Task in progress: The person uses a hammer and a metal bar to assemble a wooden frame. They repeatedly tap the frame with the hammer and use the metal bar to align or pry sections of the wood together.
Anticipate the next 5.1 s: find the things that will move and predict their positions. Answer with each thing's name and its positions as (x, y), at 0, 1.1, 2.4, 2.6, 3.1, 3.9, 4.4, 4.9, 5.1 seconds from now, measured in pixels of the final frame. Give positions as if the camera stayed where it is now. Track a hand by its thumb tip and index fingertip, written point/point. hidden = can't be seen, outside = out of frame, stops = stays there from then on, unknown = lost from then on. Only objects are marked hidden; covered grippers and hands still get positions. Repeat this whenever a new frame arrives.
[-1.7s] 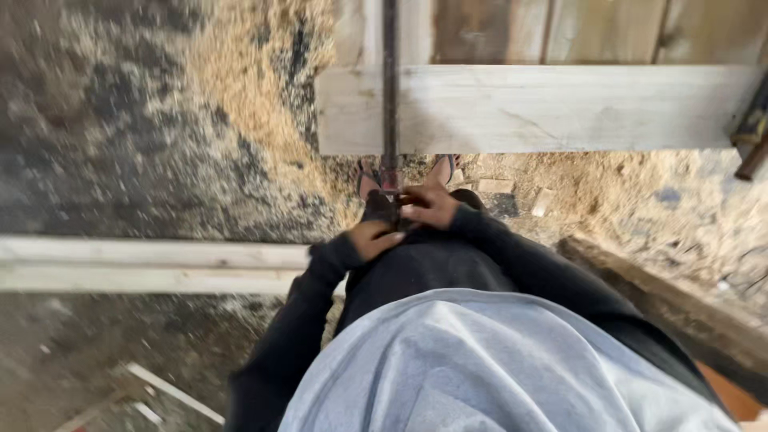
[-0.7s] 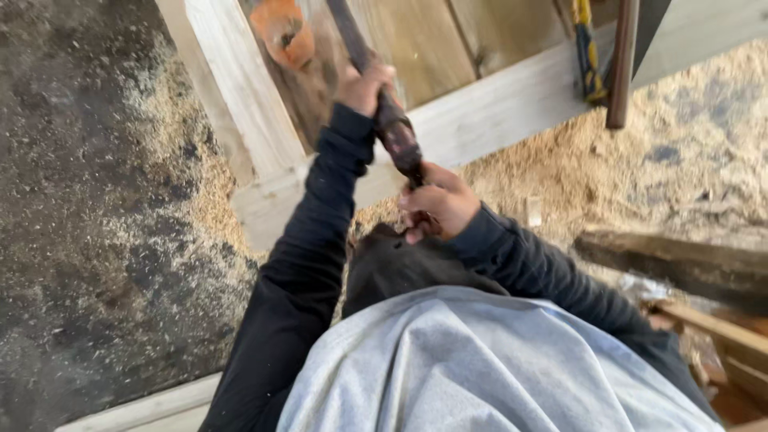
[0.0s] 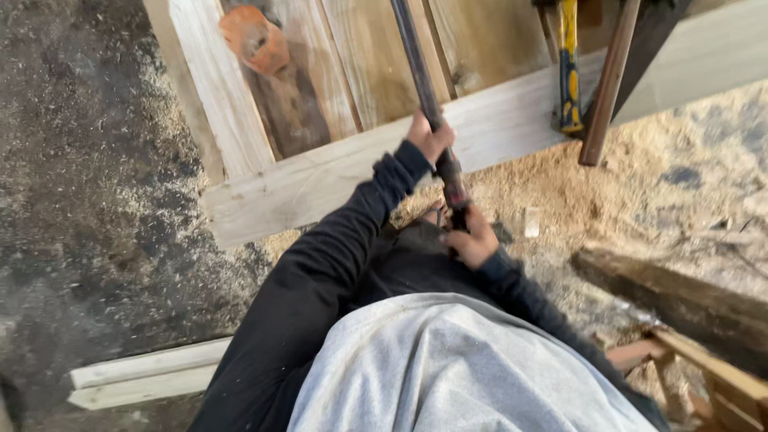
long metal pipe clamp: (428, 102) (463, 146) (489, 178) (486, 167) (471, 166) (484, 133) (473, 127) (456, 159) (459, 168)
left hand: (460, 120)/(445, 100) (463, 152)/(474, 127) (478, 177)/(485, 145) (480, 176)/(487, 143) (473, 178)/(483, 146) (484, 177)/(491, 146) (476, 173)/(485, 144) (466, 180)/(477, 154) (465, 179)/(481, 156)
right hand: (444, 236)/(450, 214) (483, 245)/(502, 237) (510, 287)/(508, 269) (511, 262)/(521, 256) (481, 261)/(498, 263) (488, 279)/(519, 268) (497, 267)/(509, 268) (506, 256)/(492, 263) (516, 263)/(487, 284)

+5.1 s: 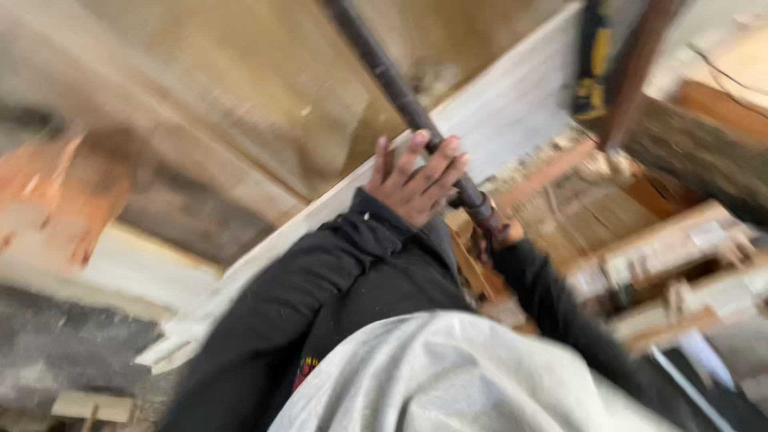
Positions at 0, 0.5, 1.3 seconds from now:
long metal pipe clamp: (415, 118) (411, 106) (375, 47)
left hand: (444, 180)/(458, 150) (449, 173)/(457, 144) (435, 136)/(433, 118)
right hand: (501, 196)/(477, 226) (487, 195)/(472, 214) (483, 143)/(476, 143)

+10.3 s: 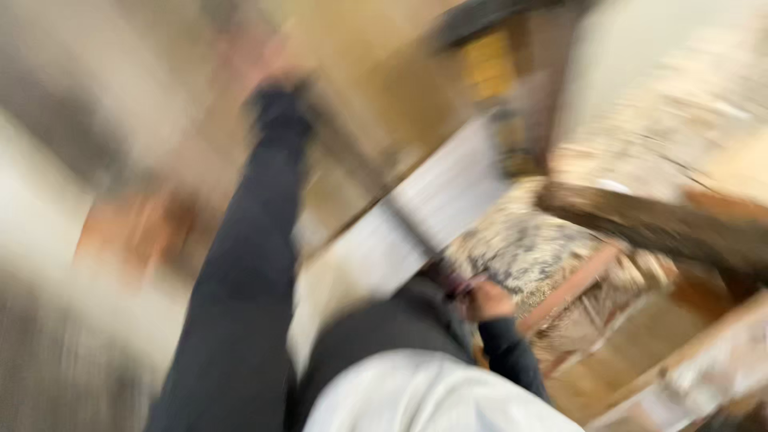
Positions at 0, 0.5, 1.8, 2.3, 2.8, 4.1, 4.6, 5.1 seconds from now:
long metal pipe clamp: (366, 178) (323, 112) (373, 225) (360, 209) (364, 192) (364, 176) (365, 205) (356, 198)
right hand: (455, 285)/(473, 277) (446, 277)/(471, 255) (469, 293)/(464, 281) (446, 327)/(474, 290) (473, 286)/(446, 278) (446, 305)/(454, 263) (454, 300)/(463, 276) (478, 287)/(457, 281)

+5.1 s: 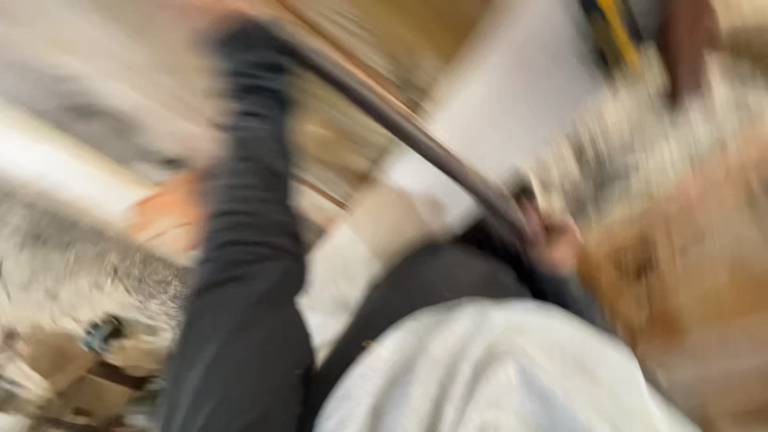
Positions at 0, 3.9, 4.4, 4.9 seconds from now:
long metal pipe clamp: (390, 120) (341, 242) (341, 242) (402, 176)
sledge hammer with yellow and black handle: (610, 26) (394, 353) hidden hidden
right hand: (569, 203)/(542, 194) (524, 325)/(511, 311) (586, 125)/(577, 107) (567, 213)/(581, 181)

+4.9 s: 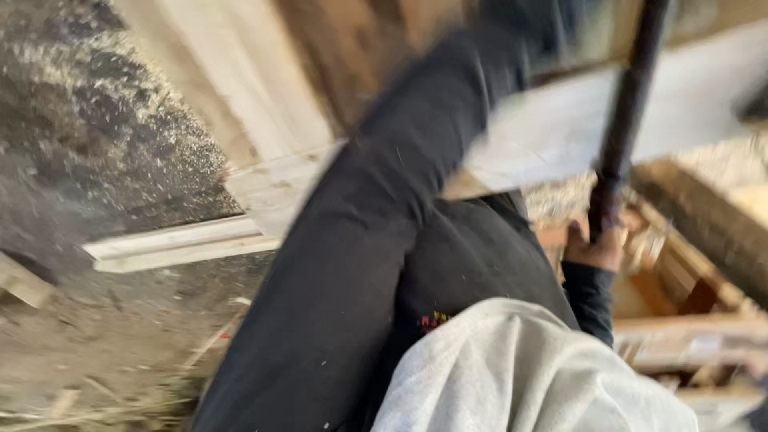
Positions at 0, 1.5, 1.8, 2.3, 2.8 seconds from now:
long metal pipe clamp: (628, 114) (657, 26) outside outside (673, 56)
left hand: (628, 42)/outside (625, 104)/(628, 42) (612, 100)/(614, 37) (612, 98)/(615, 37) (595, 121)/(597, 63)
right hand: (571, 221)/(597, 202) (565, 203)/(612, 170) (571, 197)/(587, 207) (597, 207)/(589, 188) (585, 180)/(603, 193)

